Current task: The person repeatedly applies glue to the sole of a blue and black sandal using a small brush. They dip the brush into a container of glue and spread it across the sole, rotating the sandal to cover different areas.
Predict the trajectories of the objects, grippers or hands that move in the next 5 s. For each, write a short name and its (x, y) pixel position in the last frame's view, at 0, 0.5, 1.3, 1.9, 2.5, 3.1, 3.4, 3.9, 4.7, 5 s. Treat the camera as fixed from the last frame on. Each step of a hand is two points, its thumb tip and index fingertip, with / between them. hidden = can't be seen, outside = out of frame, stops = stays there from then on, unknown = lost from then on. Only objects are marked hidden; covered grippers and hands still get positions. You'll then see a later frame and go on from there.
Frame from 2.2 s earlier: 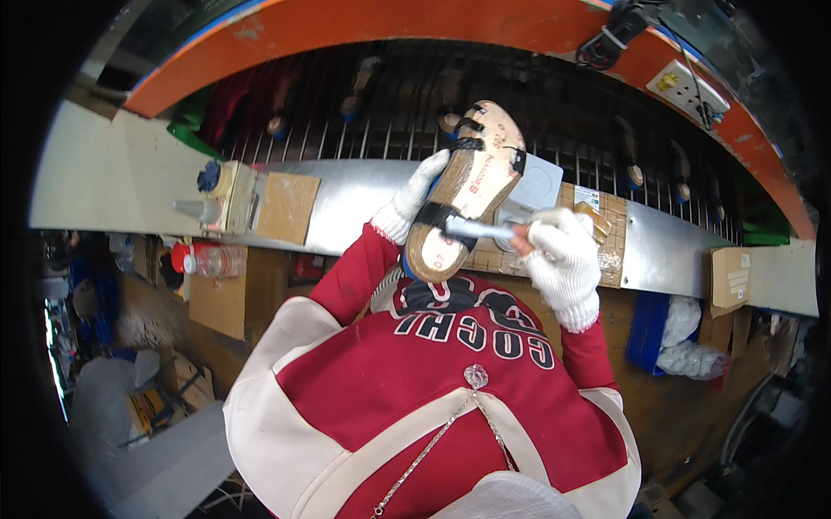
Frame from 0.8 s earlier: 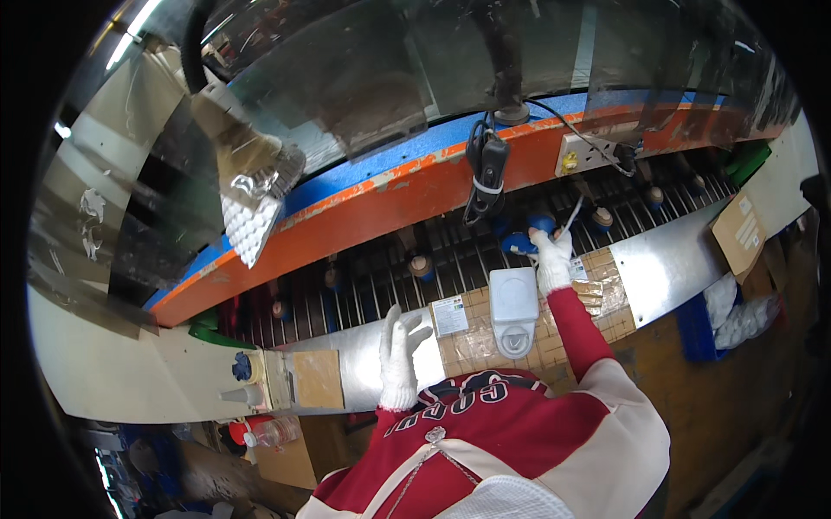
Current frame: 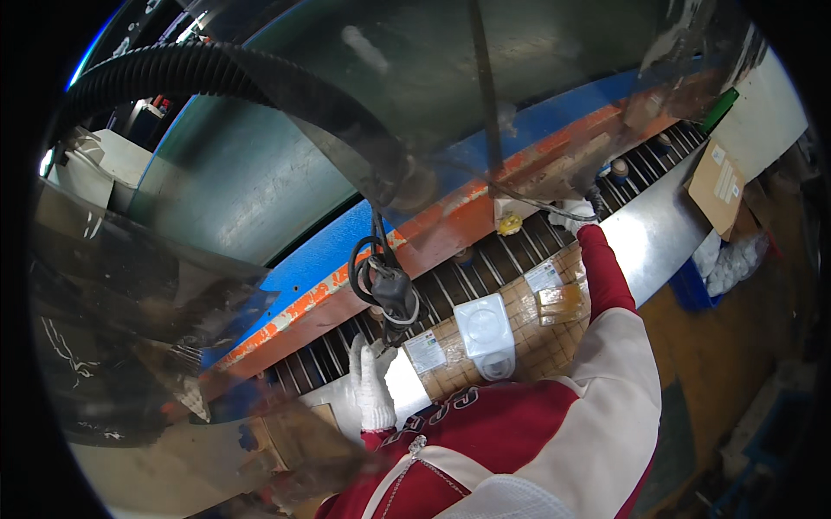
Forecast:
small white glue brush: (542, 220) (603, 220) (528, 355) (519, 347) (518, 357) (486, 384) (480, 366) (484, 386) (497, 403) (489, 410)
black-strapped sandal on blue last: (563, 236) (562, 266) (339, 474) (323, 480) (436, 447) (452, 456) stops
left hand: (362, 351)/(359, 339) (440, 353)/(451, 330) (369, 502)/(315, 455) (338, 473)/(302, 474) (429, 425)/(399, 428) (453, 426)/(432, 439) (449, 426)/(432, 442) (443, 423)/(427, 438) (447, 424)/(438, 444) (443, 425)/(439, 445)
right hand: (551, 218)/(559, 196) (586, 260)/(593, 252) (545, 361)/(550, 356) (534, 354)/(540, 348) (556, 366)/(557, 365) (513, 403)/(515, 389) (512, 380)/(516, 373) (519, 388)/(520, 385) (531, 411)/(534, 403) (529, 414)/(532, 415)

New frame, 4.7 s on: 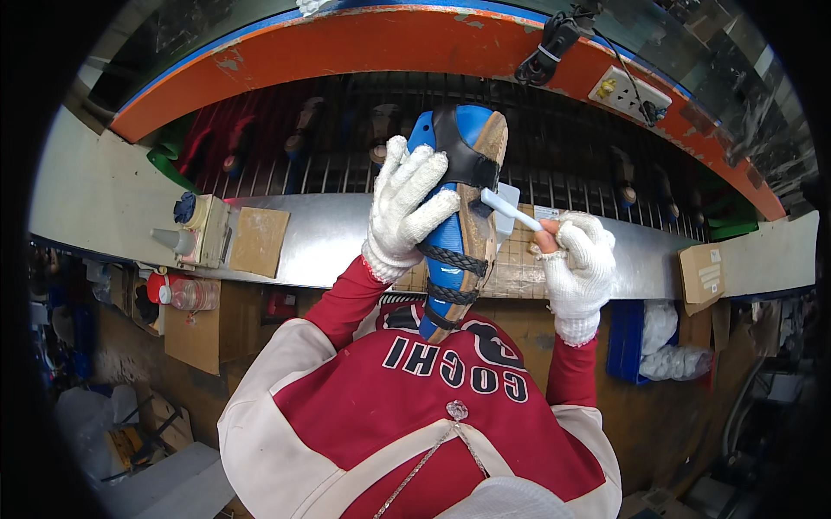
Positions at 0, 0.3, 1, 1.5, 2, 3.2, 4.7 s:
small white glue brush: (512, 211) (511, 201) (493, 210) (490, 234) (499, 192) (482, 233) (480, 228)
black-strapped sandal on blue last: (461, 221) (458, 219) (439, 205) (431, 197) (428, 187) (411, 188) (415, 188)
left hand: (450, 216)/(455, 198) (445, 215)/(454, 202) (426, 200)/(432, 183) (435, 195)/(419, 172) (436, 184)/(402, 164) (408, 178)/(392, 156) (408, 178)/(393, 145)
right hand: (535, 240)/(545, 227) (539, 231)/(551, 218) (520, 229)/(529, 216) (511, 246)/(517, 236) (516, 223)/(517, 223) (495, 253)/(502, 241) (493, 246)/(497, 240)

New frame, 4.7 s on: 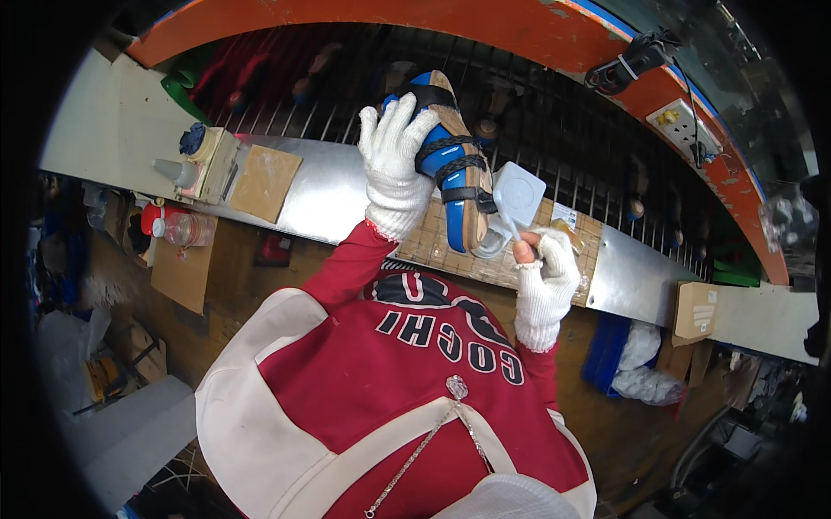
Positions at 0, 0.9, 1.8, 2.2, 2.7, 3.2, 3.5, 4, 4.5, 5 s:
small white glue brush: (506, 219) (516, 213) (526, 183) (532, 196) (526, 225) (499, 246) (497, 248) (533, 214) (510, 183) (504, 164)
black-strapped sandal on blue last: (448, 162) (461, 168) (489, 193) (490, 217) (473, 240) (392, 220) (393, 211) (457, 210) (466, 213) (455, 203)
left hand: (440, 150)/(436, 113) (442, 160)/(445, 123) (476, 265)/(489, 204) (472, 278)/(497, 232) (451, 288)/(483, 252) (371, 202)/(416, 200) (374, 188)/(411, 197) (433, 173)/(458, 176) (458, 203)/(467, 178) (442, 183)/(460, 168)
right hand: (516, 242)/(520, 236) (521, 237)/(530, 231) (532, 199)/(541, 188) (542, 208)/(551, 195) (534, 240)/(538, 233) (509, 264)/(515, 264) (508, 265)/(513, 264) (540, 246)/(550, 238) (524, 216)/(535, 205) (525, 190)/(533, 177)

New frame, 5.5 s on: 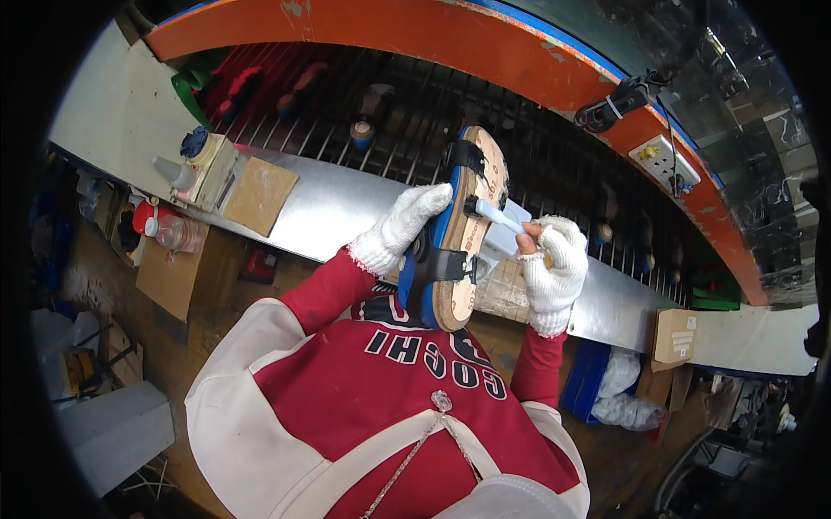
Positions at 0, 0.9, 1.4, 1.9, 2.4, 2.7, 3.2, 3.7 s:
small white glue brush: (499, 217) (491, 270) (485, 263) (482, 247) (481, 255) (482, 250) (470, 259) (488, 270)
black-strapped sandal on blue last: (456, 228) (465, 210) (438, 205) (434, 203) (439, 222) (445, 235) (444, 282) (452, 301)
left hand: (445, 187)/(465, 196) (452, 164)/(471, 169) (423, 161)/(443, 167) (426, 164)/(435, 167) (438, 161)/(452, 178) (469, 233)/(481, 205) (454, 250)/(498, 257) (481, 257)/(520, 272)
right hand: (515, 241)/(525, 228) (508, 279)/(521, 269) (500, 281)/(504, 272) (501, 270)/(511, 259) (496, 267)/(503, 250) (494, 258)/(502, 241) (496, 259)/(497, 242) (514, 270)/(513, 255)

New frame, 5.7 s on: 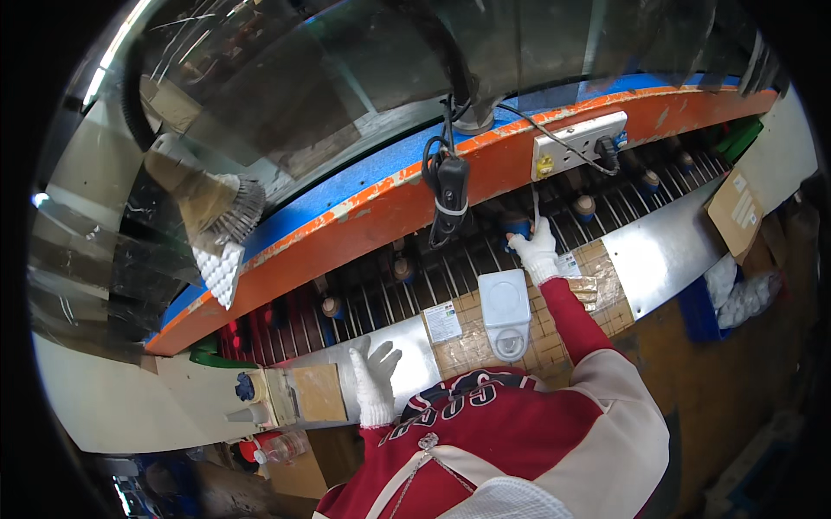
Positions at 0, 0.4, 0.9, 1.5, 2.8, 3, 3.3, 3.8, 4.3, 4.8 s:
small white glue brush: (536, 208) (541, 225) (549, 254) (560, 307) (533, 336) (528, 338) (520, 351) (483, 349) (486, 326) (505, 347)
black-strapped sandal on blue last: (514, 226) (478, 229) stops
black-strapped sandal on blue last: (580, 199) (580, 199) (586, 213) (481, 380) (326, 474) (377, 476) (407, 488) (408, 493) (403, 494) (412, 491)
left hand: (349, 351)/(368, 337) (356, 316)/(373, 310) (364, 314)/(379, 305) (494, 402)/(504, 330) (364, 399)/(320, 387) (383, 374)/(348, 371) (432, 358)/(405, 367) (458, 374)/(437, 394) (455, 368)/(440, 387) (455, 345)/(431, 368)
right hand: (510, 237)/(533, 226) (530, 205)/(545, 194) (578, 207)/(595, 199) (558, 372)/(566, 335) (547, 337)/(548, 336) (544, 344)/(544, 346) (551, 362)/(550, 358) (510, 368)/(511, 356) (516, 336)/(518, 325) (529, 357)/(531, 344)

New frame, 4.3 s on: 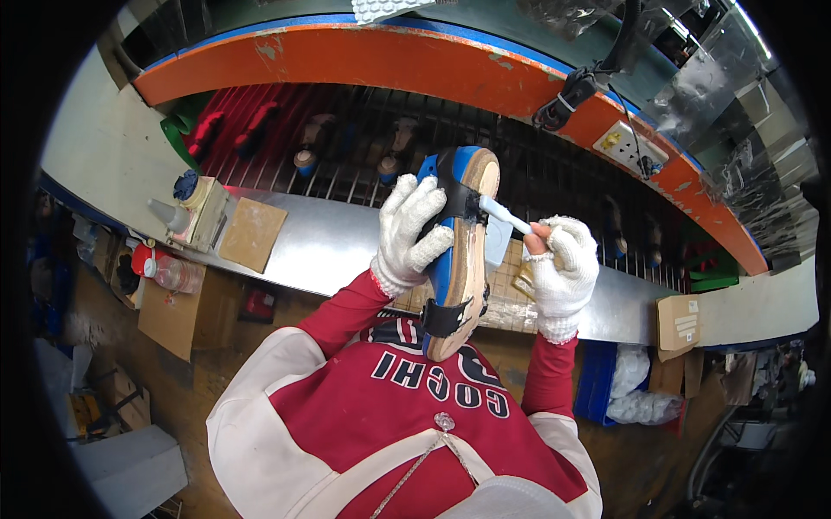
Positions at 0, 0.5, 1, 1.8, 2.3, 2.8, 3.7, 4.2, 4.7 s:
small white glue brush: (506, 217) (506, 247) (503, 282) (501, 255) (484, 283) (496, 249) (512, 226) (520, 223) (502, 280)
black-strapped sandal on blue last: (456, 250) (468, 234) (474, 234) (462, 240) (446, 234) (451, 234) (476, 232) (481, 268) (441, 260)
left hand: (454, 240)/(454, 231) (464, 222)/(461, 207) (475, 223)/(468, 203) (456, 230)/(459, 195) (440, 219)/(441, 181) (442, 220)/(443, 181) (475, 296)/(482, 237) (470, 322)/(496, 282) (423, 263)/(443, 243)
right hand: (523, 240)/(534, 229) (521, 268)/(530, 255) (522, 287)/(536, 277) (512, 281)/(519, 274) (498, 301)/(500, 296) (507, 273)/(516, 264) (517, 242)/(523, 231) (525, 231)/(529, 222) (511, 293)/(511, 293)

